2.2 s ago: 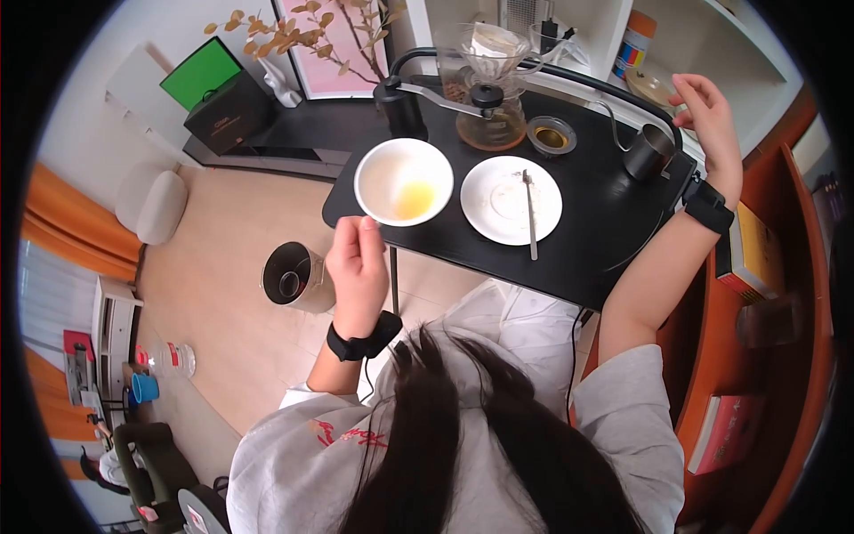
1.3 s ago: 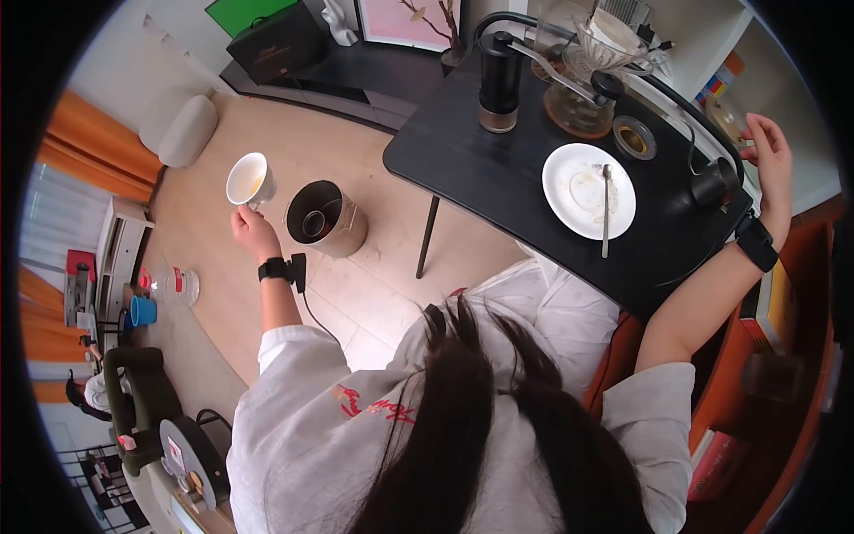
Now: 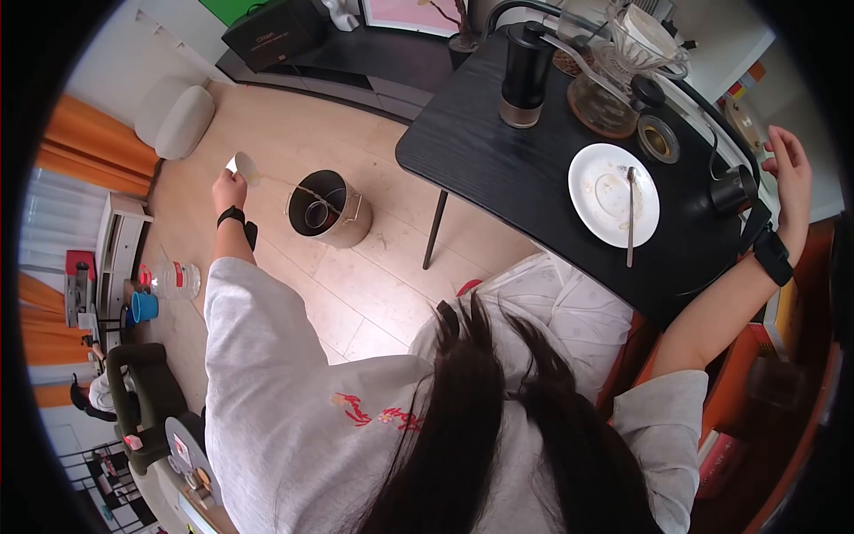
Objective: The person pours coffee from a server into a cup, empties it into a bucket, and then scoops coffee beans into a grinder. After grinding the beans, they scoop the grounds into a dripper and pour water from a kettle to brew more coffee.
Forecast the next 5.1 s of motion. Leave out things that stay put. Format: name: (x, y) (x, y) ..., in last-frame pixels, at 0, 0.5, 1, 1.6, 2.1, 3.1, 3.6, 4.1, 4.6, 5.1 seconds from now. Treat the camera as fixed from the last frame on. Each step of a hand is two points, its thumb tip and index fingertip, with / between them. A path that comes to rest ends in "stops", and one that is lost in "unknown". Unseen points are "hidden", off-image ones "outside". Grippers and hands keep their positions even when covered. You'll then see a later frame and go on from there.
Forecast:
white coffee cup: (242, 167) (249, 169) (303, 130) (613, 167) (637, 172) stops
black coffee grinder body: (524, 71) (524, 71) (524, 71) (524, 71) (524, 71) (524, 71) (522, 69) (544, 62) (603, 72) (645, 110)
grinder lid with crank handle: (590, 68) (590, 68) (590, 68) (590, 68) (590, 68) (590, 68) (588, 68) (609, 88) (658, 130) (694, 189)
left hand: (237, 171)/(234, 177) (229, 168)/(233, 178) (251, 144)/(251, 165) (551, 139)/(535, 162) (591, 160)/(594, 177) (593, 165)/(583, 152) (548, 90)/(504, 30) (573, 79)/(547, 20) (632, 99)/(637, 27) (650, 129)/(706, 80)
right hand: (771, 129)/(768, 124) (770, 128)/(766, 126) (778, 135)/(774, 132) (801, 157)/(795, 153) (802, 156)/(796, 151) (797, 151)/(792, 149) (796, 151)/(790, 150) (792, 146)/(787, 147) (750, 126)/(751, 111) (705, 132)/(719, 115)

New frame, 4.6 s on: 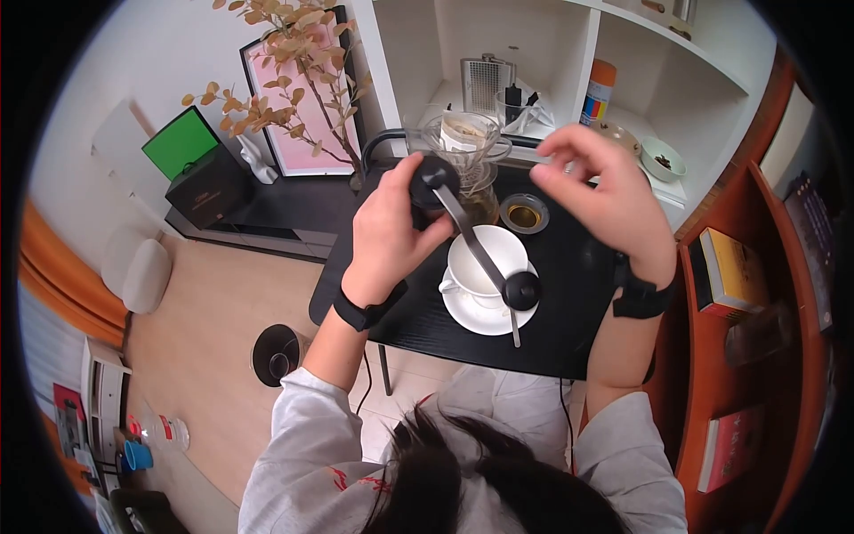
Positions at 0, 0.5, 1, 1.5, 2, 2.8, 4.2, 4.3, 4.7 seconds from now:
black coffee grinder body: (427, 198) (467, 213) (449, 222) (436, 228) (436, 232) (387, 176) (372, 176) stops
grinder lid with crank handle: (470, 234) (500, 273) (487, 292) (478, 309) (479, 323) (626, 239) (566, 326) (568, 326) (537, 316)
left hand: (446, 215)/(418, 155) (466, 234)/(483, 167) (453, 246)/(457, 174) (441, 253)/(443, 198) (438, 257)/(445, 204) (405, 187)/(369, 149) (383, 183)/(356, 160) (384, 182)/(357, 163) (386, 185)/(363, 169)
right hand: (540, 178)/(545, 157) (490, 221)/(499, 195) (474, 237)/(480, 211) (471, 246)/(474, 220) (473, 258)/(478, 229) (643, 170)/(652, 153) (580, 284)/(592, 275) (581, 291)/(591, 282) (570, 248)/(581, 239)

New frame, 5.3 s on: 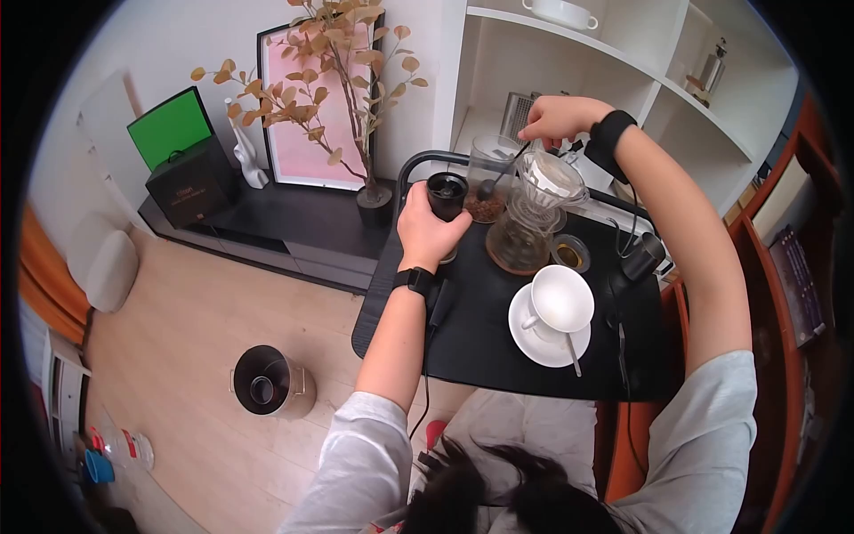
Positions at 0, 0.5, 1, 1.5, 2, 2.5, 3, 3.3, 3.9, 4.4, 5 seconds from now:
black coffee grinder body: (447, 200) (447, 200) (447, 199) (446, 198) (446, 199) (446, 201) (447, 200) (447, 200) (448, 199) (457, 210) (461, 213)
long black coffee scoop: (506, 167) (501, 168) (503, 147) (513, 129) (521, 176) (506, 155) (500, 154) (494, 172) (501, 160) (545, 132) (504, 170)
right hand: (524, 134)/(540, 139) (527, 150)/(533, 152) (529, 125)/(524, 123) (557, 121)/(568, 120) (604, 181)/(603, 173) (569, 138)/(565, 136) (555, 130)/(557, 143) (547, 166)/(564, 187) (557, 133)/(573, 166) (576, 111)/(583, 135) (549, 123)/(559, 144)

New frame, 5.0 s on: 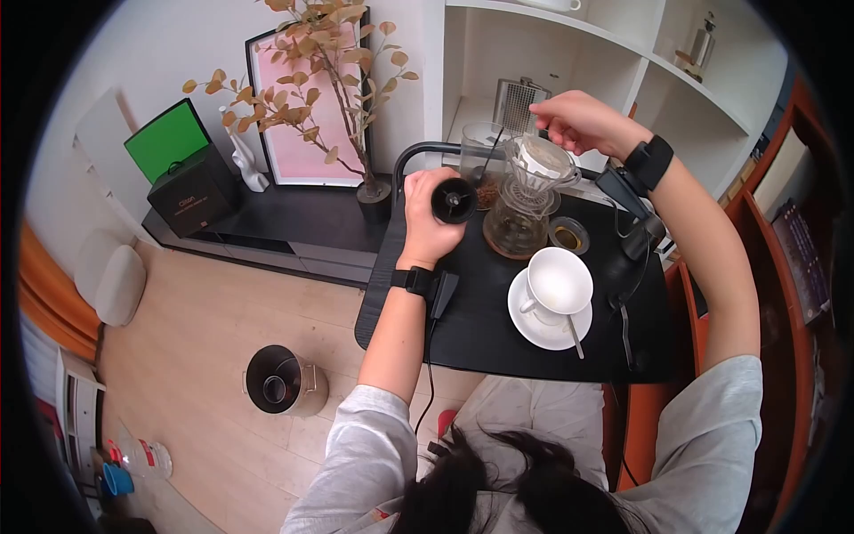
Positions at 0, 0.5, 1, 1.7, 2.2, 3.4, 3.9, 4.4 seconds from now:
black coffee grinder body: (452, 202) (453, 202) (452, 202) (498, 324) (553, 336) (518, 307) (478, 303) (479, 298)
grinder lid with crank handle: (626, 328) (626, 328) (630, 324) (644, 334) (594, 368) (575, 319) (524, 301) (531, 300)
left hand: (464, 207)/(457, 177) (467, 206)/(458, 175) (468, 211)/(459, 181) (513, 343)/(508, 307) (548, 347)/(558, 316) (525, 332)/(527, 291) (494, 327)/(490, 290) (505, 314)/(494, 288)
right hand: (533, 106)/(545, 126) (623, 255)/(633, 262) (621, 352)/(630, 331) (632, 357)/(635, 342) (588, 398)/(601, 350) (607, 351)/(582, 311) (577, 317)/(535, 293) (568, 335)/(544, 297)

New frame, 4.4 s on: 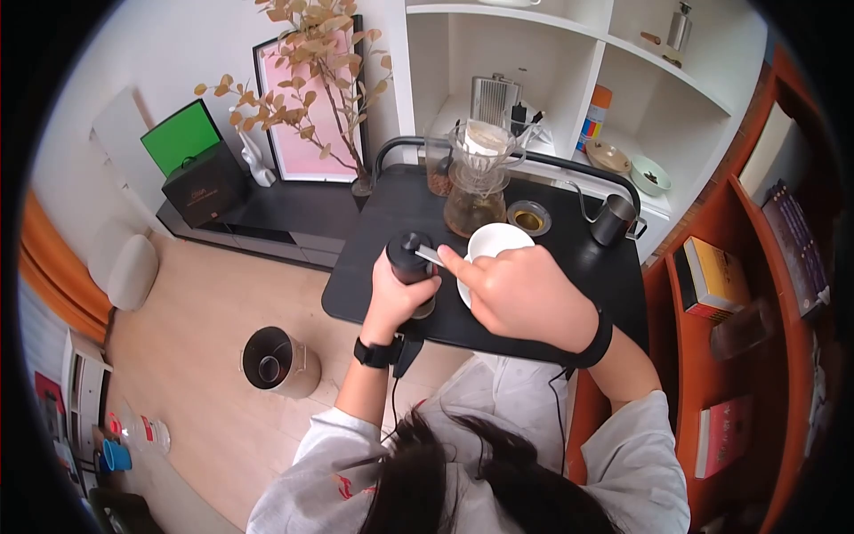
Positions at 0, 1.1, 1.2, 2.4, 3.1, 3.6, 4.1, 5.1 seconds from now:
black coffee grinder body: (411, 263) (441, 274) (464, 293) (475, 360) (425, 344) (430, 332) (444, 409) (466, 411)
grinder lid with crank handle: (434, 255) (473, 311) (493, 331) (488, 416) (476, 372) (444, 410) (367, 457) (377, 445)
clear grinder grounds cup: (422, 307) hidden hidden hidden hidden hidden (480, 433) (479, 443)
left hand: (437, 280)/(425, 255) (463, 296)/(441, 264) (465, 319)/(454, 279) (478, 374)/(474, 339) (443, 354)/(433, 325) (471, 349)/(454, 315) (475, 451)/(471, 382) (447, 401)/(476, 357)
right hand: (482, 295)/(452, 255) (453, 412)/(459, 405) (438, 420)/(445, 412) (427, 520)/(433, 517) (523, 399)/(524, 395) (456, 517)/(468, 477) (447, 452)/(445, 381) (475, 466)/(450, 432)

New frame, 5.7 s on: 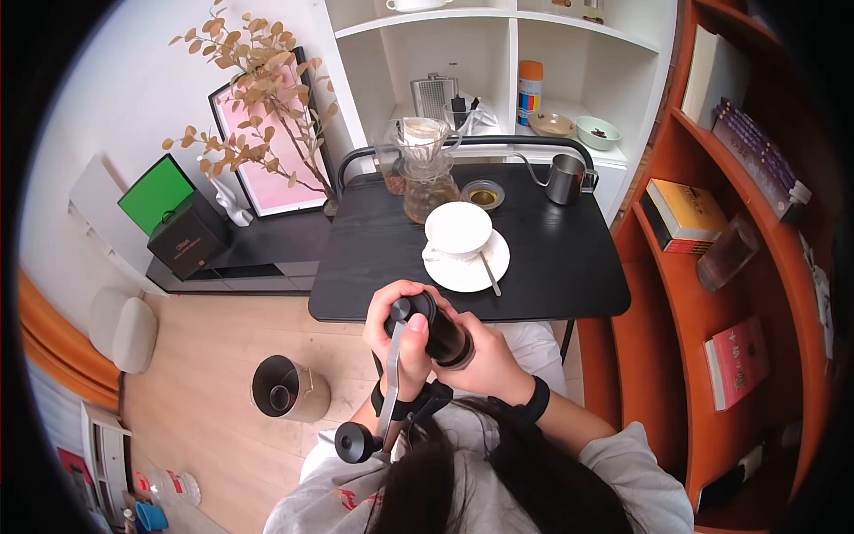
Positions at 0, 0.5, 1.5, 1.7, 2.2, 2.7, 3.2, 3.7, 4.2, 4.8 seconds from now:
black coffee grinder body: (435, 331) (434, 330) (396, 291) (397, 283) (399, 281) (405, 278) (406, 277) (407, 279) (407, 283) (386, 272)
grinder lid with crank handle: (391, 380) (384, 365) (373, 329) (375, 319) (371, 319) (385, 324) (390, 327) (394, 330) (390, 335) (361, 319)
clear grinder grounds cup: (456, 355) (458, 355) (416, 314) (414, 303) (420, 297) stops
left hand: (420, 319)/(415, 284) (417, 312)/(414, 282) (386, 273)/(374, 252) (386, 267)/(373, 247) (380, 265)/(367, 245) (393, 269)/(376, 247) (402, 269)/(384, 247) (405, 272)/(384, 250) (397, 277)/(377, 254) (362, 259)/(346, 237)
right hand: (437, 365)/(448, 328) (442, 375)/(448, 320) (400, 329)/(413, 267) (400, 324)/(413, 265) (410, 319)/(418, 263) (410, 315)/(421, 264) (411, 314)/(422, 262) (410, 313)/(424, 263) (409, 317)/(425, 261) (402, 315)/(425, 265)

